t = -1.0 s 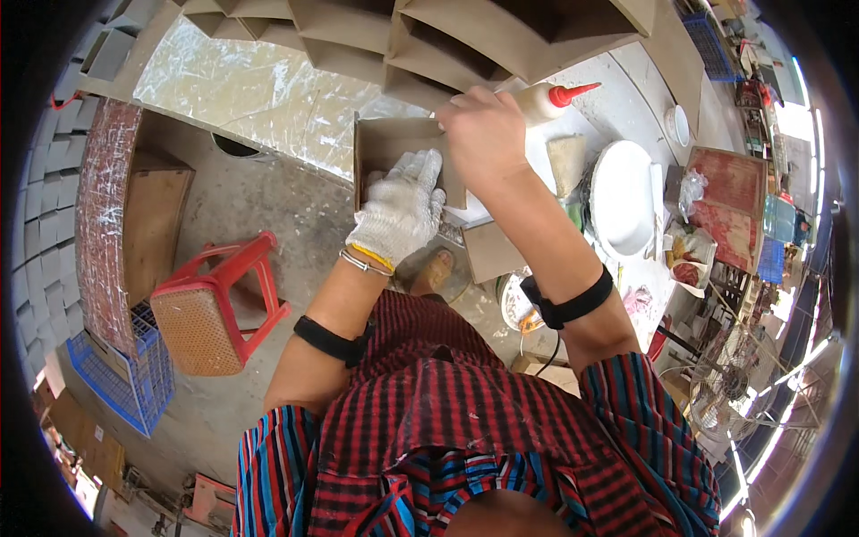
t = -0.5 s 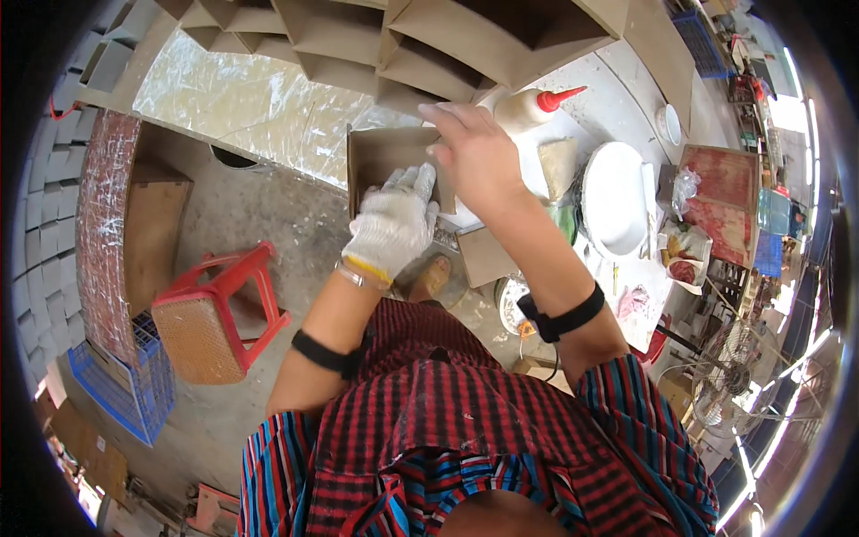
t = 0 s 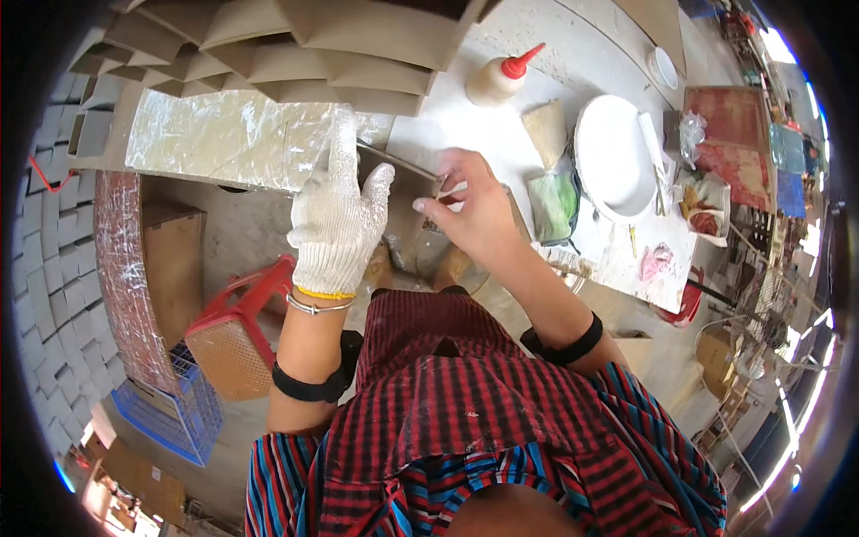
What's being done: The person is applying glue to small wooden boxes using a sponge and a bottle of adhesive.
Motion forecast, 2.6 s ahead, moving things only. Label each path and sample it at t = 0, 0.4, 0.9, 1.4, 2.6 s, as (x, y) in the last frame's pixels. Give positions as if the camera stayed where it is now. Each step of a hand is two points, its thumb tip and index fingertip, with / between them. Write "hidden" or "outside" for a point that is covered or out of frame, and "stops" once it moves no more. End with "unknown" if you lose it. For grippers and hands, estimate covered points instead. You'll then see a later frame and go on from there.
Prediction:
open-sided brown wooden box: (392, 188) (384, 188) (380, 191) (370, 200) (382, 202)
glue bottle with red nozzle: (497, 79) (497, 79) (497, 79) (497, 79) (549, 145)
left hand: (386, 176)/(347, 118) (424, 203)/(366, 176) (399, 220)/(395, 197) (381, 220)/(388, 194) (386, 234)/(407, 207)
right hand: (424, 206)/(443, 159) (415, 239)/(438, 211) (430, 234)/(437, 219) (457, 195)/(453, 185) (546, 168)/(546, 133)

